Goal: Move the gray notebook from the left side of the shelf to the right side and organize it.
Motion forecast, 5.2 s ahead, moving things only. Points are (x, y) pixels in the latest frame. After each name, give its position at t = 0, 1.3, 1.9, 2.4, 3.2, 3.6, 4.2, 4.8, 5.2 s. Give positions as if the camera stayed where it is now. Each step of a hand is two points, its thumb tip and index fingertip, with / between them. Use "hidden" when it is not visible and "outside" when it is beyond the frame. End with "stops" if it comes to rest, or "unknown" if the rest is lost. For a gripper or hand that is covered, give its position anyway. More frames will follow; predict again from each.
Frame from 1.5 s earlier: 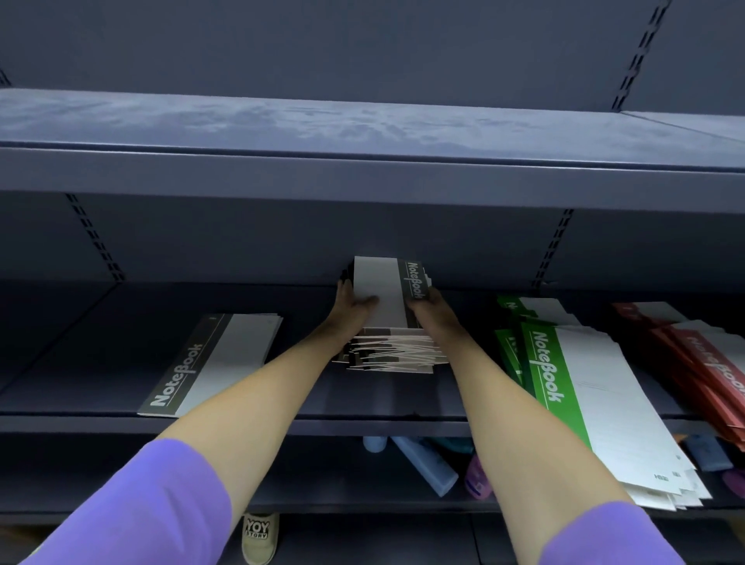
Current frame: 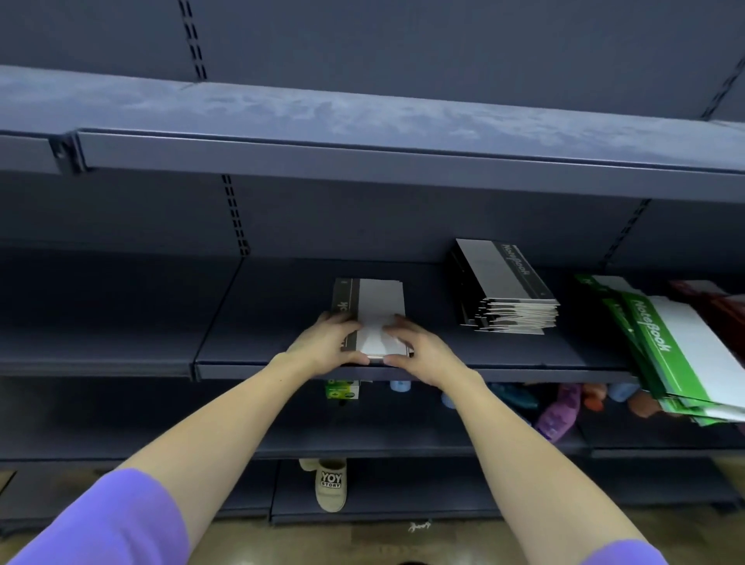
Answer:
thin stack of gray notebooks: (368, 317) (360, 289) stops
thick stack of gray notebooks: (504, 283) (508, 282) (525, 282) (525, 284) (525, 281) (527, 281) stops
left hand: (369, 360)/(362, 324) (459, 330)/(447, 295) (514, 332)/(485, 300) (511, 329)/(469, 292) (484, 265)/(465, 267) (471, 255)/(468, 271) (478, 254)/(472, 268) (482, 258)/(468, 271) (488, 265)/(471, 276)
right hand: (386, 360)/(384, 328) (494, 341)/(500, 328) (522, 322)/(554, 305) (527, 333)/(542, 310) (567, 267)/(537, 286) (580, 264)/(541, 286) (585, 262)/(542, 284) (585, 262)/(542, 289) (569, 268)/(533, 288)

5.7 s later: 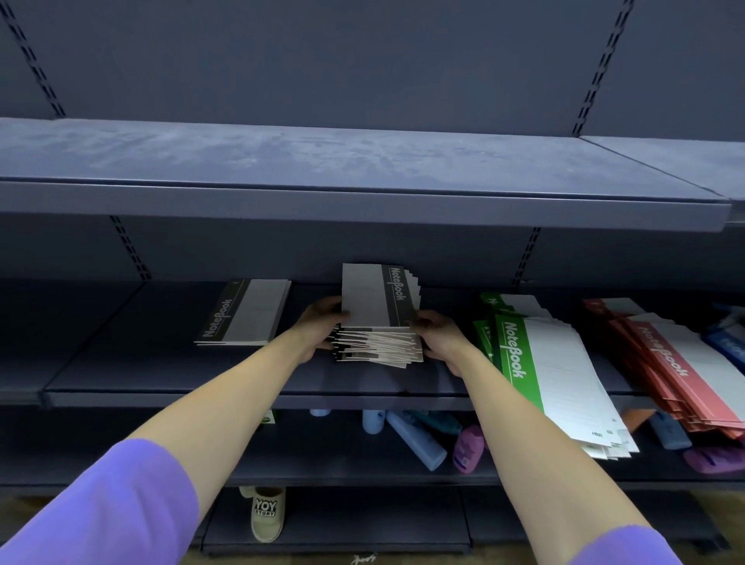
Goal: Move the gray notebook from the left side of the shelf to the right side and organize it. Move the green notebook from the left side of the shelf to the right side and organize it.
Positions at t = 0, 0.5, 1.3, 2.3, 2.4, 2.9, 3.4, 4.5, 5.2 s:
stack of green notebooks: (555, 375) (555, 375) (555, 375) (555, 375) (555, 375) (555, 375) (555, 375) (555, 375) (536, 371)
left hand: (348, 314)/(348, 299) (345, 319)/(347, 297) (357, 302)/(353, 295) (362, 301)/(356, 286) (363, 302)/(359, 289) (363, 294)/(357, 283) (367, 365)/(351, 306) (361, 342)/(349, 313) (544, 472)/(533, 368)
right hand: (411, 326)/(411, 315) (407, 312)/(411, 310) (395, 304)/(413, 294) (397, 307)/(412, 300) (398, 309)/(408, 301) (396, 302)/(397, 292) (378, 371)/(402, 310) (409, 351)/(428, 312) (565, 474)/(591, 379)

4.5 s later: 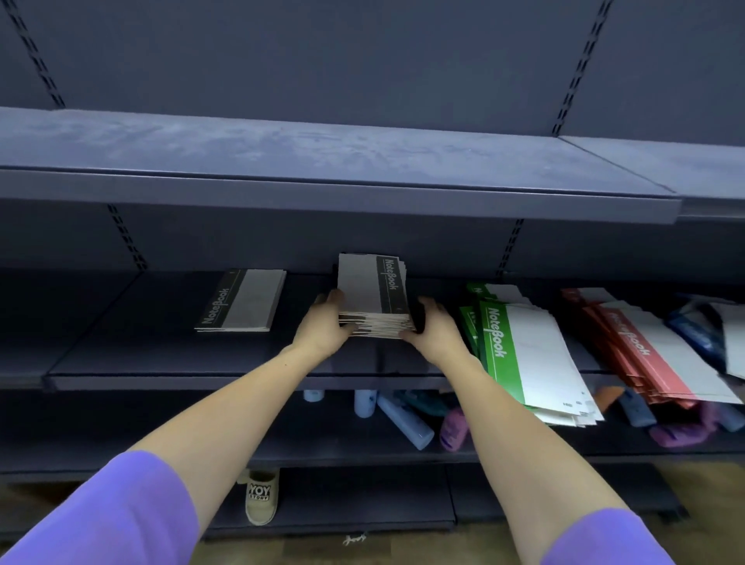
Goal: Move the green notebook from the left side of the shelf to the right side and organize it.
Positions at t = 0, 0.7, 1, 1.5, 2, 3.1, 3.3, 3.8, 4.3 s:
stack of green notebooks: (530, 353) (518, 353) (517, 351) (515, 330) (502, 303) (498, 292) stops
left hand: (356, 327)/(344, 300) (522, 438)/(513, 348) (531, 434)/(524, 349) (544, 405)/(528, 324) (528, 359)/(511, 298) (512, 336)/(502, 280) (516, 345)/(502, 281) (497, 341)/(503, 278) (514, 341)/(491, 277)
right hand: (401, 335)/(418, 299) (540, 441)/(565, 357) (559, 436)/(561, 352) (563, 398)/(557, 320) (543, 354)/(541, 291) (524, 342)/(522, 280) (524, 344)/(524, 281) (531, 341)/(524, 281) (533, 341)/(533, 278)

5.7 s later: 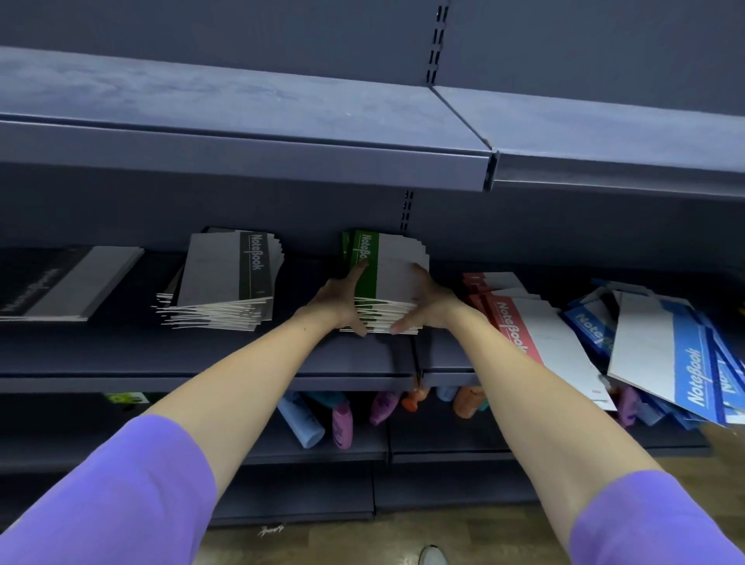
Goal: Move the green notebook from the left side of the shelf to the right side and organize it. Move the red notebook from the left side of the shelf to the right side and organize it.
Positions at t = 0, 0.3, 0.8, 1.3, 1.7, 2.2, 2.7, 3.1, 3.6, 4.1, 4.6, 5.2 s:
stack of red notebooks: (542, 343) (542, 343) (542, 343) (542, 343) (542, 343) (542, 343) (542, 343) (542, 343) (542, 343) (528, 334) (525, 337) (510, 316)
left hand: (366, 339)/(363, 259) (361, 338)/(355, 256) (370, 333)/(342, 249) (366, 323)/(340, 292) (361, 337)/(339, 296) (360, 328)/(337, 281) (373, 317)/(364, 263) (361, 332)/(365, 265) (357, 326)/(366, 262) (430, 323)/(434, 277) (541, 421)/(518, 346) (536, 393)/(498, 315)
right hand: (392, 335)/(415, 266) (394, 334)/(409, 256) (391, 326)/(432, 262) (390, 325)/(413, 289) (392, 339)/(422, 286) (392, 326)/(419, 282) (387, 316)/(397, 263) (400, 338)/(396, 267) (406, 322)/(398, 265) (468, 339)/(482, 295) (560, 433)/(549, 353) (536, 373)/(523, 318)

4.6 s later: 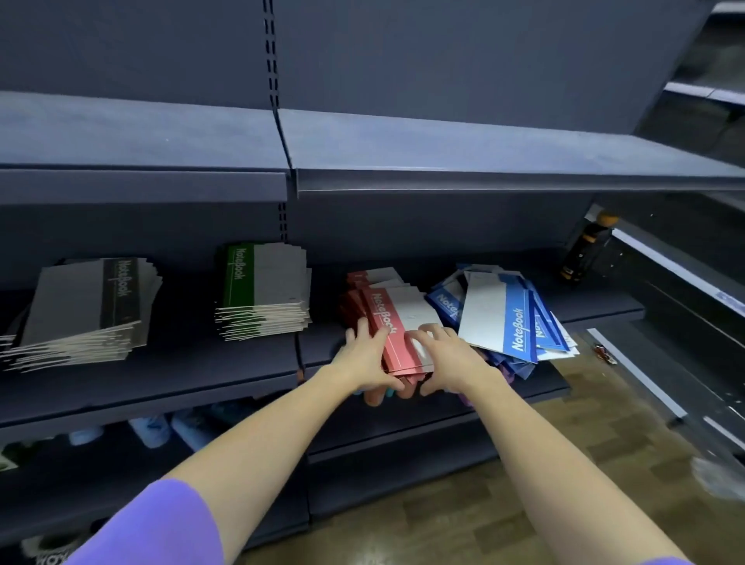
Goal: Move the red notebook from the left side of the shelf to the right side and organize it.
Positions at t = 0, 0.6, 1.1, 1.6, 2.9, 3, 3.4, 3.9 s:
stack of red notebooks: (393, 322) (381, 305) (384, 300) (372, 288) (371, 289) (371, 290) (372, 292) (366, 290)
left hand: (403, 389)/(385, 329) (405, 368)/(370, 306) (390, 356)/(371, 301) (371, 326)/(357, 289) (389, 322)/(353, 278) (386, 331)/(358, 283) (378, 333)/(358, 288) (376, 334)/(354, 277)
right hand: (420, 396)/(410, 331) (405, 351)/(389, 305) (424, 344)/(395, 298) (394, 321)/(378, 281) (378, 294)/(397, 283) (379, 296)/(400, 282) (379, 312)/(391, 285) (391, 330)/(388, 292)

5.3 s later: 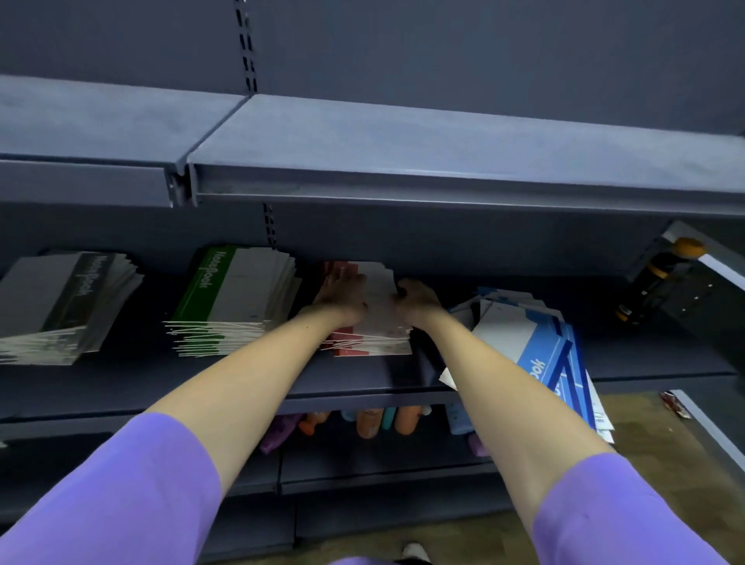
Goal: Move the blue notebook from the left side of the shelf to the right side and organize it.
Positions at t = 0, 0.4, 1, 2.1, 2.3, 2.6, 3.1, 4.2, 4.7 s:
stack of blue notebooks: (530, 355) (512, 365) (529, 366) (537, 355) (537, 354) (536, 350) (560, 356) (561, 350) (563, 358)
left hand: (361, 303)/(360, 274) (475, 328)/(450, 309) (508, 336)/(456, 306) (506, 313)/(463, 311) (514, 318)/(477, 324) (520, 312)/(477, 304) (571, 377)/(518, 309) (592, 424)/(574, 333) (567, 426)/(584, 340)
right hand: (397, 295)/(398, 289) (513, 344)/(539, 328) (539, 341)/(566, 329) (549, 313)/(565, 309) (551, 321)/(558, 322) (552, 312)/(555, 314) (562, 360)/(559, 312) (590, 335)/(583, 341) (616, 369)/(600, 363)

